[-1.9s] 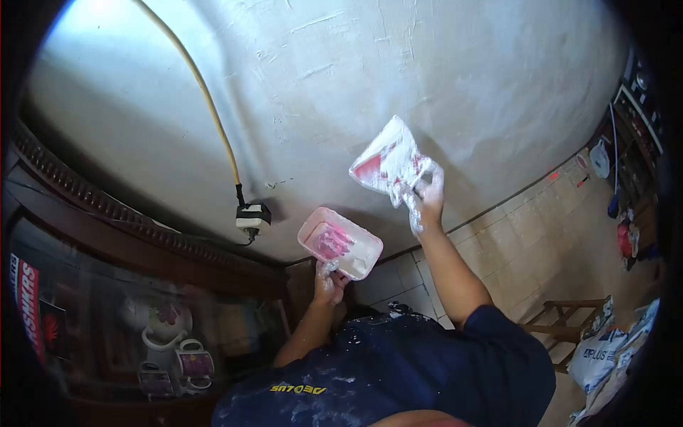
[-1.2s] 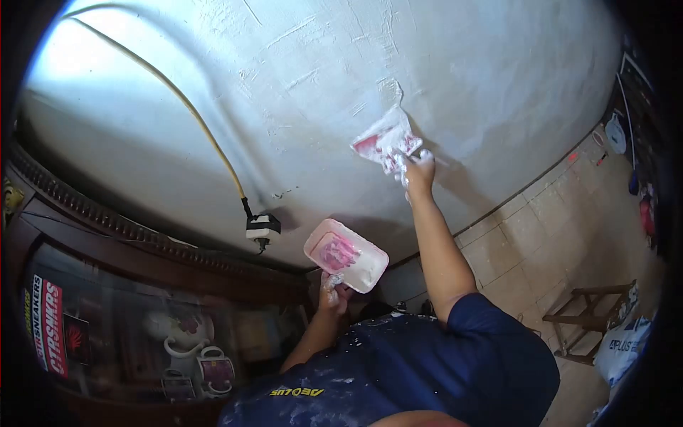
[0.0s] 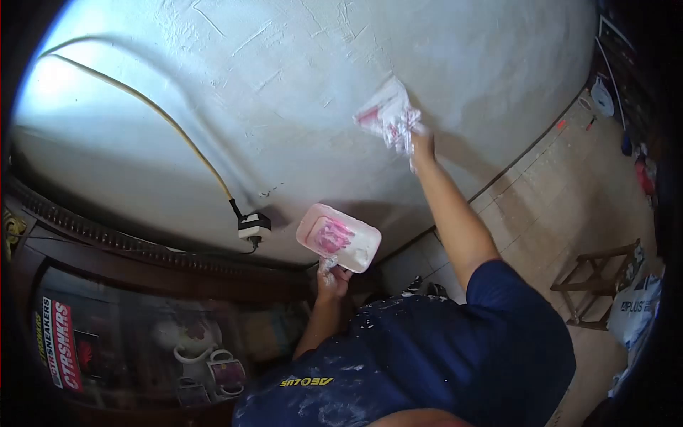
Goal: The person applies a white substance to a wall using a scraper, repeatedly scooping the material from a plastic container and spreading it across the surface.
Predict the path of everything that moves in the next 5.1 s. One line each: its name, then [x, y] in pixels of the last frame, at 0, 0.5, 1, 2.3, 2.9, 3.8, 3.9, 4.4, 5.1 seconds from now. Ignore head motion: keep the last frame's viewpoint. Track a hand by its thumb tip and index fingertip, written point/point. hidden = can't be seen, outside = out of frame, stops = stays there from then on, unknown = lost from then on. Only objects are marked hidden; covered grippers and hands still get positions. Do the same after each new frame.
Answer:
pink plastic container: [338, 238] [342, 237] [343, 238] [334, 245] [343, 236] [347, 232] [349, 231] [358, 221] [362, 222]
red plaster-covered scraper: [386, 111] [398, 157] [379, 145] [358, 54] [362, 74] [426, 64] [440, 61] outside outside
left hand: [333, 259]/[337, 244] [336, 259]/[336, 244] [336, 259]/[340, 245] [328, 267]/[333, 249] [334, 258]/[342, 244] [330, 253]/[340, 234] [333, 251]/[341, 233] [347, 243]/[353, 224] [355, 243]/[359, 226]
right hand: [399, 124]/[397, 122] [425, 172]/[418, 182] [402, 166]/[403, 146] [373, 76]/[369, 73] [381, 98]/[375, 98] [432, 111]/[430, 102] [440, 105]/[441, 92] outside outside/[333, 0]

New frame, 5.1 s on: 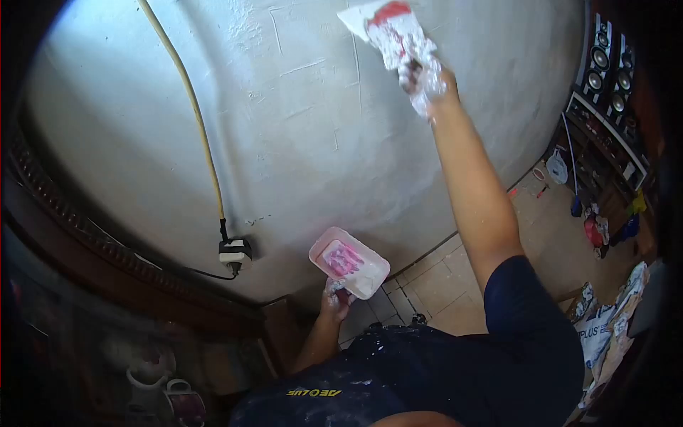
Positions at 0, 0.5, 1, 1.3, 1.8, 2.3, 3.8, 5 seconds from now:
pink plastic container: [349, 263] [342, 270] [341, 271] [336, 276] [334, 272] [355, 251] [359, 229] [341, 256]
red plaster-covered scraper: [388, 32] [380, 209] [359, 2] [376, 196] outside [359, 153] [384, 174] [402, 232]
left hand: [341, 283]/[343, 267] [333, 289]/[337, 274] [326, 289]/[332, 274] [315, 293]/[327, 277] [316, 290]/[326, 276] [351, 263]/[360, 255] [369, 236]/[374, 231] [346, 271]/[348, 263]
right hand: [413, 50]/[406, 51] [392, 214]/[390, 212] outside/[366, 4] [392, 204]/[388, 201] outside [372, 157]/[371, 159] [403, 186]/[395, 179] [418, 230]/[413, 228]

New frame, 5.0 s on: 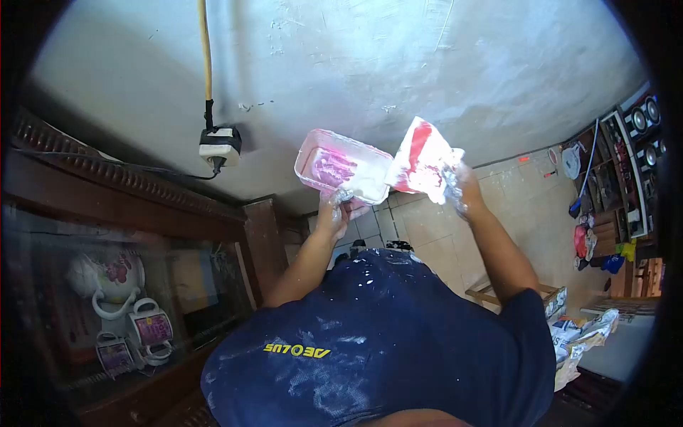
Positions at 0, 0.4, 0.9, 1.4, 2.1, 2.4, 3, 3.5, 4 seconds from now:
pink plastic container: [344, 168] [337, 163] [332, 165] [323, 171] [332, 174] [330, 181] [343, 188] [343, 178] [342, 166]
red plaster-covered scraper: [423, 160] [408, 187] [411, 164] [421, 193] [389, 225] [408, 203] [374, 221] [369, 222] [399, 184]
left hand: [346, 187]/[349, 177] [337, 182]/[345, 172] [331, 187]/[333, 173] [322, 194]/[321, 180] [325, 192]/[330, 181] [327, 207]/[319, 179] [344, 218]/[334, 192] [341, 207]/[334, 192] [343, 183]/[337, 172]
right hand: [442, 164]/[436, 160] [415, 192]/[411, 179] [432, 170]/[424, 160] [436, 209]/[431, 207] [412, 247]/[401, 232] [433, 208]/[434, 197] [384, 200]/[391, 193] [379, 205]/[383, 201] [418, 190]/[407, 180]

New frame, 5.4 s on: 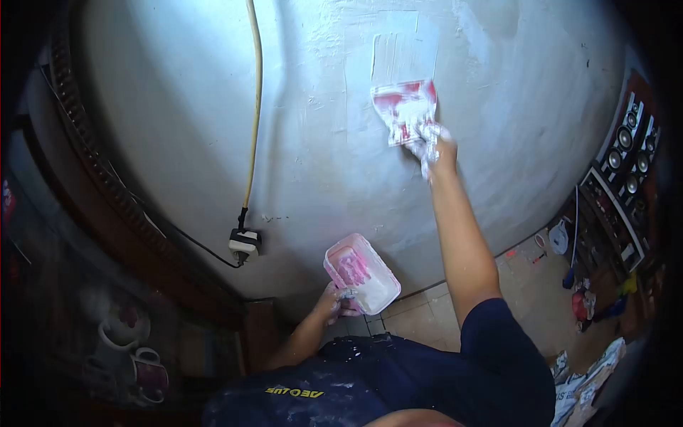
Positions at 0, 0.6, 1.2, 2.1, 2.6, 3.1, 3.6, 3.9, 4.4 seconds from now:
pink plastic container: [362, 274] [354, 278] [348, 281] [339, 281] [336, 273] [345, 271] [348, 271] [337, 263] [343, 257]
red plaster-covered scraper: [407, 110] [411, 130] [390, 164] [388, 50] [416, 253] [363, 266] [373, 281] [389, 283] [403, 261]
left hand: [353, 291]/[354, 281] [341, 295]/[346, 284] [334, 298]/[339, 287] [324, 293]/[329, 285] [323, 292]/[326, 272] [338, 294]/[338, 270] [340, 293]/[340, 271] [336, 291]/[334, 270] [343, 279]/[336, 263]
right hand: [422, 122]/[420, 117] [426, 144]/[422, 139] [407, 179]/[401, 174] [417, 67]/[407, 61] [435, 257]/[434, 242] [379, 290]/[377, 279] [387, 290]/[390, 285] [406, 299]/[401, 297] [440, 284]/[409, 271]

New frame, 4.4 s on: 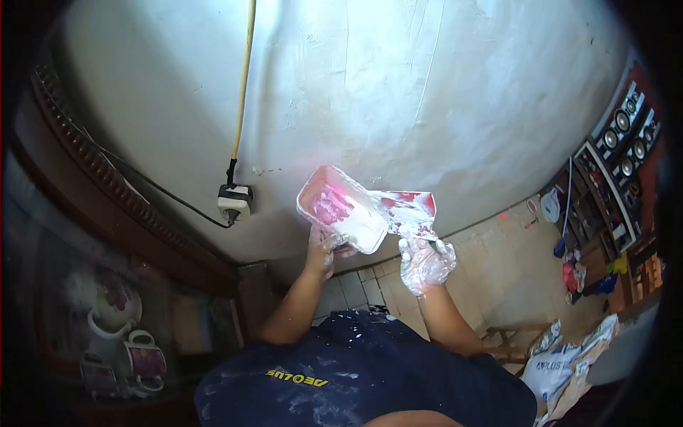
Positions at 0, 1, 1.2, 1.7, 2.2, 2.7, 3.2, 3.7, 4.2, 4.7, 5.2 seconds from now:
pink plastic container: [343, 209] [324, 252] [319, 255] [325, 261] [319, 266] [319, 264] [322, 261] [344, 247] [336, 252] [302, 266] [306, 267]
red plaster-covered scraper: [408, 212] [366, 33] [367, 96] [376, 69] [409, 45] [443, 33] [391, 176] [467, 163] [416, 176] [431, 58] [384, 116]
left hand: [343, 234]/[335, 216] [330, 276]/[319, 262] [322, 280]/[313, 265] [324, 286]/[317, 270] [317, 291]/[311, 274] [317, 291]/[313, 270] [318, 288]/[311, 266] [342, 274]/[333, 251] [335, 279]/[327, 256] [300, 293]/[294, 272] [302, 293]/[298, 273]
right hand: [447, 238]/[415, 224] [387, 54]/[385, 45] [386, 114]/[382, 107] [391, 89]/[389, 82] [418, 69]/[410, 64] [458, 60]/[449, 52] [406, 192]/[402, 188] [465, 197]/[457, 187] [448, 204]/[435, 183] [426, 77]/[415, 70] [395, 136]/[388, 133]

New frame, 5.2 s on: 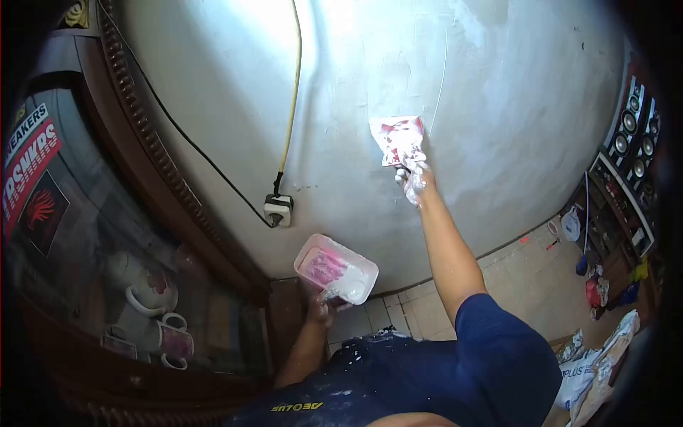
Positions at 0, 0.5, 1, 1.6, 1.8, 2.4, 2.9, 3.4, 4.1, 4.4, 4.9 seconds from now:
pink plastic container: [335, 269] [342, 269] [342, 266] [337, 267] [336, 270] [352, 232] [368, 235] [373, 233] [362, 242] [351, 251] [334, 261]
red plaster-covered scraper: [398, 140] [402, 147] [402, 75] [392, 50] [397, 154] [381, 221] [401, 226] [427, 220] [411, 249] [399, 186] [394, 142]
left hand: [332, 290]/[328, 275] [340, 291]/[337, 276] [338, 287]/[338, 273] [331, 287]/[333, 274] [327, 291]/[330, 278] [355, 259]/[345, 236] [372, 260]/[361, 240] [377, 254]/[369, 241] [367, 259]/[359, 249] [353, 270]/[344, 260] [334, 281]/[328, 271]
right hand: [407, 155]/[402, 154] [407, 163]/[404, 161] [409, 90]/[406, 93] [399, 71]/[397, 73] [400, 172]/[399, 170] [408, 236]/[407, 229] [417, 244]/[418, 236] [442, 236]/[438, 233] [427, 245]/[414, 242] [417, 198]/[413, 182] [403, 156]/[403, 149]

